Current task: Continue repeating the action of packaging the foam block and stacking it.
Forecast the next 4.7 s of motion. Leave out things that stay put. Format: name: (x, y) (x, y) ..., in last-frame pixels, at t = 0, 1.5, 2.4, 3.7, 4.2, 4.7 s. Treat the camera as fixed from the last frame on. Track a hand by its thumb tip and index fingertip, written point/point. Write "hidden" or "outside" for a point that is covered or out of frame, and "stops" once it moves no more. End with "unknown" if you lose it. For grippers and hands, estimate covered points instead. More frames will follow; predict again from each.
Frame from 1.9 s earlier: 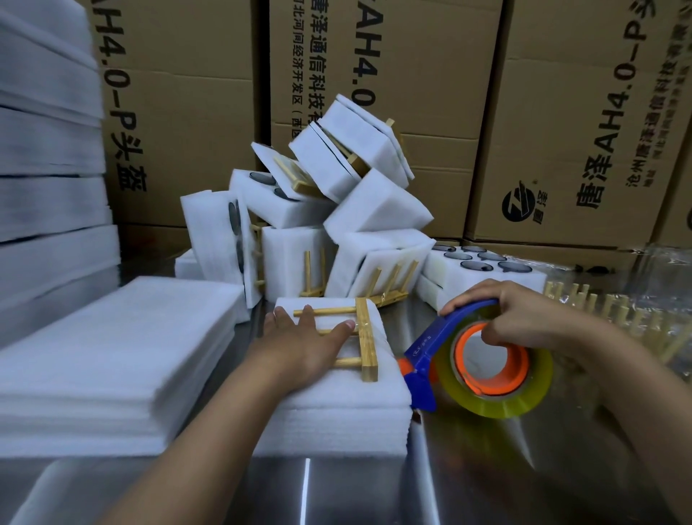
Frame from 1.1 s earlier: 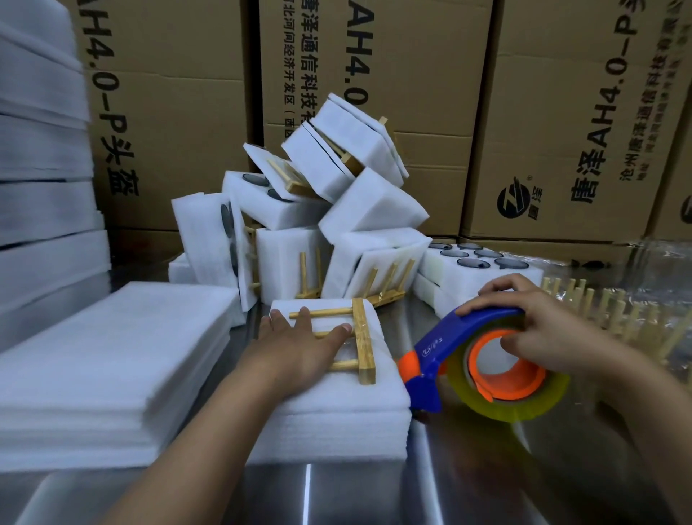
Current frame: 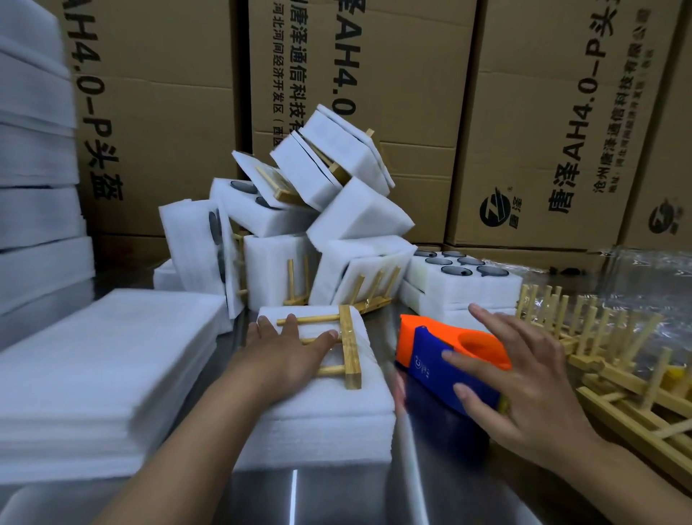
taped foam package with wooden rack: (319, 388) (320, 370) (314, 372) (161, 142) (144, 153) (135, 212)
left hand: (335, 330)/(293, 310) (298, 301)/(307, 315) (291, 317)/(304, 328) unknown
right hand: (455, 378)/(442, 362) (391, 310)/(350, 314) (363, 319)/(337, 330) (194, 156)/(240, 163) (201, 181)/(222, 189) (235, 216)/(237, 222)

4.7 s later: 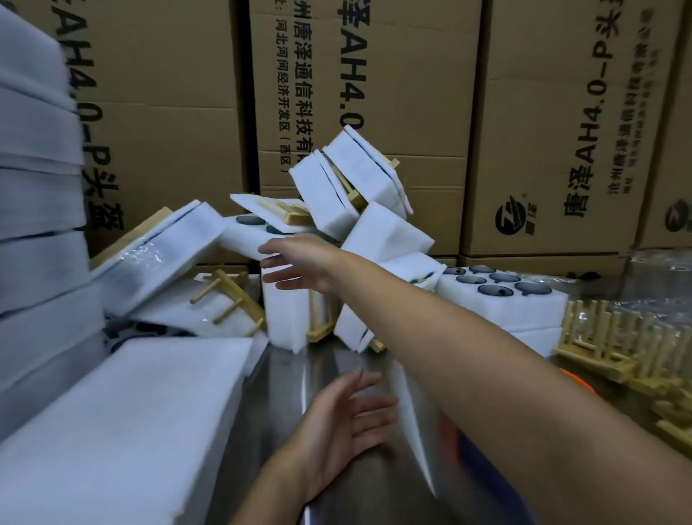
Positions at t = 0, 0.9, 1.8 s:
left hand: (359, 371)/(382, 387) (370, 380)/(384, 382) (374, 386)/(385, 383)
right hand: (261, 249)/(261, 254) (501, 325)/(507, 283) (509, 332)/(495, 292)

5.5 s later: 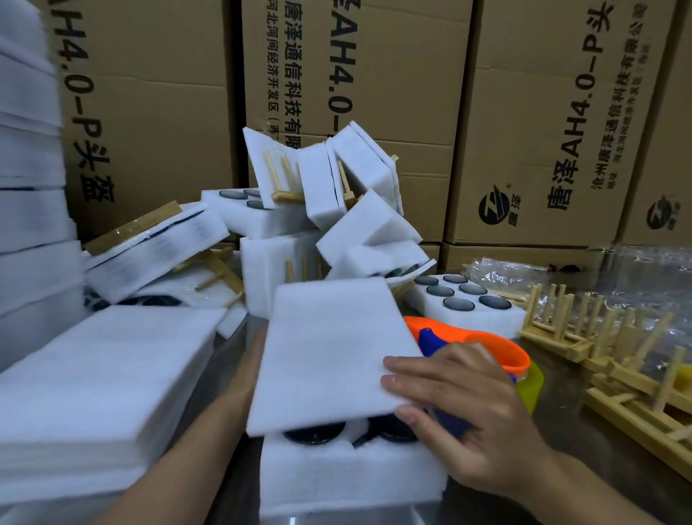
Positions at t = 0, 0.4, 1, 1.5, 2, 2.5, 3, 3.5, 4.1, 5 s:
thin white foam sheet: (330, 355) (337, 377) (343, 384) (345, 383) (345, 387) (340, 390) (357, 384) stops
three-peg wooden rack: hidden hidden hidden hidden (673, 434) (673, 434) (673, 434) (673, 434) (672, 421) (462, 292)
right hand: (399, 398)/(384, 376) (403, 404)/(389, 392) (407, 425)/(396, 417) (399, 401)/(399, 419) (303, 341)/(323, 306) (306, 363)/(322, 329) (385, 326)/(364, 315) (560, 306)/(552, 312) (612, 387)/(605, 381) (478, 246)/(484, 207)

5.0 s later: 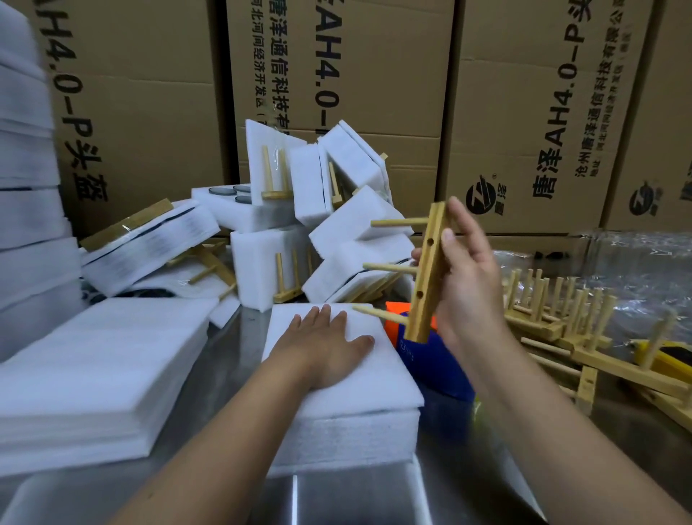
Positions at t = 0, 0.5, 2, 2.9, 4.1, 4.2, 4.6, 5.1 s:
blue and orange tape dispenser: (432, 355) (432, 355) (432, 355) (432, 355) (445, 277) (438, 258) (382, 280) (388, 274)
three-peg wooden rack: (416, 271) (387, 332) (363, 345) (367, 347) (366, 346) (366, 344) (367, 365) (368, 366)
left hand: (368, 334)/(343, 306) (369, 336)/(345, 307) (289, 298)/(306, 286) (361, 314)/(361, 313) (366, 322)/(348, 303) (366, 323)/(348, 303) (353, 327)/(348, 320) (354, 326)/(350, 313)
right hand: (444, 232)/(447, 197) (374, 314)/(380, 280) (356, 329)/(354, 324) (356, 327)/(349, 316) (430, 276)/(453, 255) (415, 297)/(444, 249) (420, 299)/(427, 253) (426, 294)/(432, 245)

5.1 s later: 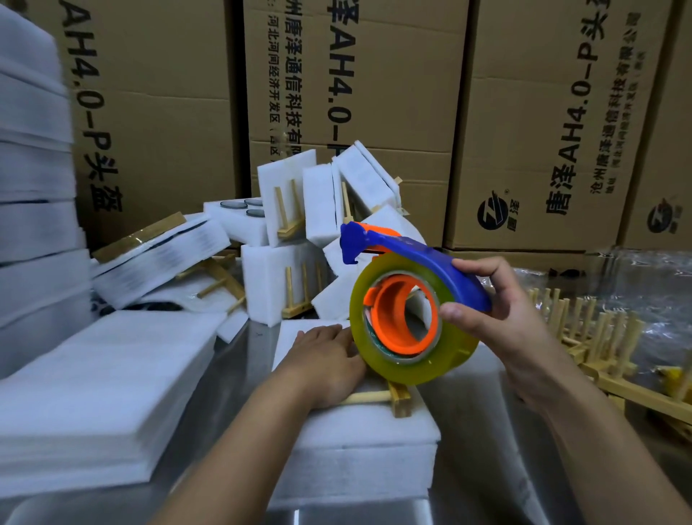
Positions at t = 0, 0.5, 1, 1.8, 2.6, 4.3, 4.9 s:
blue and orange tape dispenser: (411, 301) (411, 303) (413, 308) (422, 329) (422, 335) (497, 347) (492, 364)
three-peg wooden rack: (381, 390) (385, 393) (385, 385) (376, 362) stops
left hand: (365, 347)/(361, 332) (368, 346)/(363, 326) (355, 326)/(358, 326) (332, 274)/(345, 289) (336, 297)/(340, 292) (208, 333)/(202, 335) (218, 361)/(222, 357)
right hand: (447, 319)/(451, 266) (424, 324)/(456, 265) (438, 310)/(460, 263) (462, 328)/(466, 262) (460, 328)/(465, 261) (538, 346)/(534, 287) (521, 362)/(507, 311)

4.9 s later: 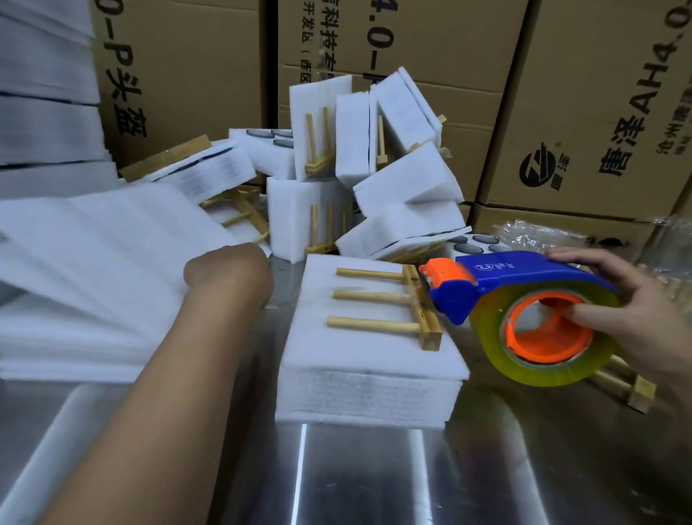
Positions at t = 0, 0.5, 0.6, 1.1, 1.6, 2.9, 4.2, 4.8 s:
blue and orange tape dispenser: (530, 314) (526, 318) (526, 321) (521, 326) (516, 328) (582, 321) (606, 350) (592, 317)
left hand: (243, 286)/(247, 281) (272, 299)/(268, 289) (270, 303)/(266, 300) (285, 321)/(270, 298) (284, 296)/(283, 265) (400, 294)/(373, 264) stops
right hand: (558, 317)/(557, 260) (556, 320)/(554, 270) (554, 322)/(550, 271) (547, 325)/(542, 278) (541, 330)/(537, 283) (600, 312)/(569, 268) (620, 335)/(572, 293) (584, 309)/(516, 265)

